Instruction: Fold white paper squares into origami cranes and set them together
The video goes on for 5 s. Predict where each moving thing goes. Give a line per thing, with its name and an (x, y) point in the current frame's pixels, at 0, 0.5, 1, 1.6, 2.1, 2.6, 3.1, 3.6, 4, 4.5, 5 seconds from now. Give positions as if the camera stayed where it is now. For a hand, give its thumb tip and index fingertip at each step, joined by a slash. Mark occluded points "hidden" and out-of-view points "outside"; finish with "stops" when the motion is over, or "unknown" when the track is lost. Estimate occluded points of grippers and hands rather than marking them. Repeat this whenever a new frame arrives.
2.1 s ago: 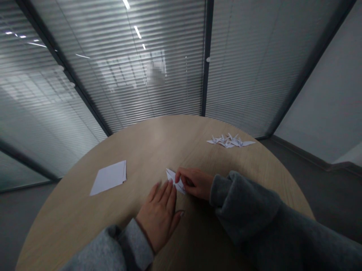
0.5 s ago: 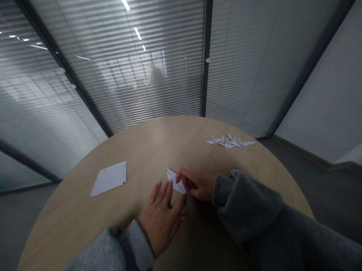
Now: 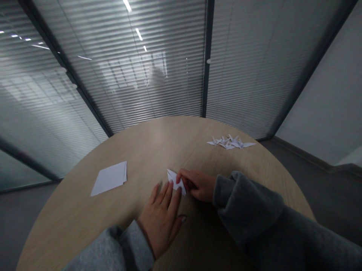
left hand: (184, 217)/(181, 190) (180, 214)/(181, 191) (173, 212)/(179, 194) (172, 213)/(179, 192) (173, 213)/(179, 192) (172, 213)/(179, 193) (172, 214)/(180, 195) (172, 214)/(182, 191) (172, 213)/(182, 191) (170, 214)/(183, 193) (169, 215)/(183, 194)
right hand: (194, 191)/(179, 185) (188, 181)/(175, 172) (185, 180)/(182, 179) (184, 181)/(182, 181) (183, 181)/(181, 181) (183, 181)/(180, 180) (182, 181)/(179, 180) (186, 178)/(176, 181) (184, 177)/(173, 179) (183, 175)/(171, 174) (184, 177)/(172, 177)

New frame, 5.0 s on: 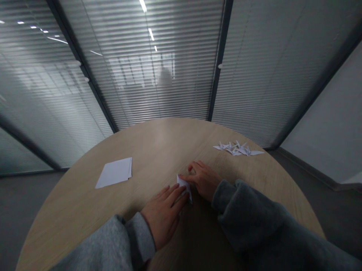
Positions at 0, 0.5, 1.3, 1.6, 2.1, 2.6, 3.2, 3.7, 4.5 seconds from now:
left hand: (174, 215)/(189, 195) (173, 215)/(190, 196) (176, 212)/(189, 196) (175, 208)/(185, 191) (169, 207)/(183, 191) (174, 208)/(183, 191) (174, 208)/(184, 190) (168, 207)/(184, 191) (180, 198)/(185, 181)
right hand: (190, 179)/(178, 177) (189, 180)/(178, 177) (192, 185)/(188, 188) (191, 185)/(186, 186) (191, 193)/(185, 195) (191, 200)/(186, 200) (194, 204)/(190, 208) (193, 199)/(184, 202) (195, 203)/(185, 205)

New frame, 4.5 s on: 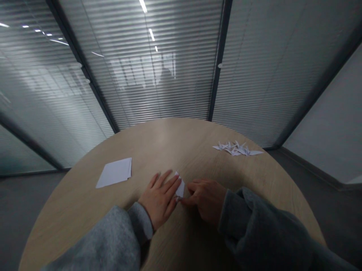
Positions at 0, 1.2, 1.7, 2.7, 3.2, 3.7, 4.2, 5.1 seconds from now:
partly folded white paper crane: (179, 186) (179, 185) (179, 185) (179, 186) (178, 187) (175, 188) (173, 181) (176, 183)
left hand: (177, 198)/(183, 181) (171, 199)/(184, 180) (171, 199)/(183, 179) (168, 200)/(181, 177) (165, 198)/(179, 173) (165, 196)/(174, 168) (168, 175)/(171, 183) (179, 190)/(177, 199)
right hand: (192, 203)/(182, 205) (193, 204)/(181, 205) (192, 200)/(179, 202) (191, 202)/(180, 205) (190, 185)/(179, 186) (182, 186)/(180, 186) (181, 181)/(179, 183) (175, 182)/(183, 184)

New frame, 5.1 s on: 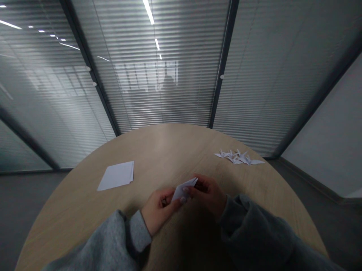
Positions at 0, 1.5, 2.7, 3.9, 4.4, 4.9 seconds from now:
partly folded white paper crane: (183, 190) (183, 193) (185, 197) (185, 199) (181, 193) (179, 195)
left hand: (186, 198)/(183, 207) (184, 193)/(184, 208) (182, 193)/(185, 211) (180, 193)/(183, 214) (176, 188)/(174, 206) (177, 192)/(173, 199)
right hand: (183, 189)/(189, 191) (187, 185)/(188, 192) (183, 198)/(187, 198) (186, 203)/(186, 201) (186, 195)/(185, 197) (187, 193)/(184, 199)

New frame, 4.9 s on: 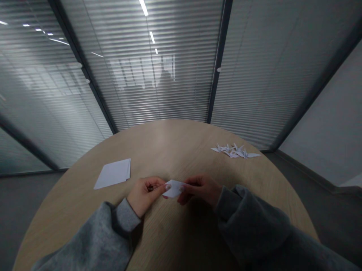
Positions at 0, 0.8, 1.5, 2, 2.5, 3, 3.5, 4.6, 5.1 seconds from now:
partly folded white paper crane: (174, 188) (173, 184) (174, 179) (175, 178) (175, 179) (175, 180) (175, 183) stops
left hand: (171, 186)/(168, 193) (170, 184)/(171, 178) (168, 187)/(175, 183) (171, 188)/(174, 182) (171, 189)/(173, 182) (172, 189)/(172, 183) (172, 189)/(173, 187) (171, 190)/(168, 195) (174, 186)/(165, 193)
right hand: (181, 186)/(179, 192) (181, 181)/(182, 183) (185, 178)/(186, 180) (184, 183)/(180, 176) (183, 183)/(180, 177) (181, 186)/(179, 179) (181, 188)/(179, 180) (180, 190)/(186, 192) (179, 187)/(188, 191)

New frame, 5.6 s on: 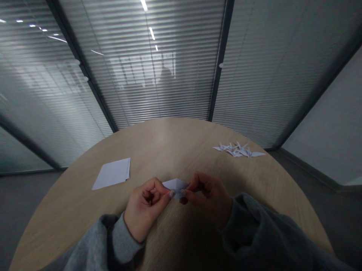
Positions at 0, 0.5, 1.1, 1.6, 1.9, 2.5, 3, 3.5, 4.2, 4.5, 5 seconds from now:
partly folded white paper crane: (176, 187) (176, 187) (176, 183) (176, 185) (177, 185) (175, 188) (172, 189) (170, 187) (171, 189) (169, 188) (172, 189)
left hand: (175, 193)/(165, 200) (175, 192)/(164, 200) (174, 189)/(169, 189) (172, 189)/(163, 196) (172, 189)/(162, 193) (177, 192)/(174, 196) (176, 191)/(169, 198) (174, 188)/(170, 196) (174, 192)/(169, 199) (171, 190)/(168, 196) (173, 192)/(171, 201)
right hand: (180, 192)/(191, 194) (180, 191)/(192, 193) (181, 189)/(192, 190) (182, 189)/(191, 191) (182, 188)/(193, 190) (180, 192)/(191, 191) (184, 189)/(191, 188) (184, 189)/(191, 188) (184, 192)/(195, 191) (189, 185)/(196, 184) (181, 192)/(186, 190)

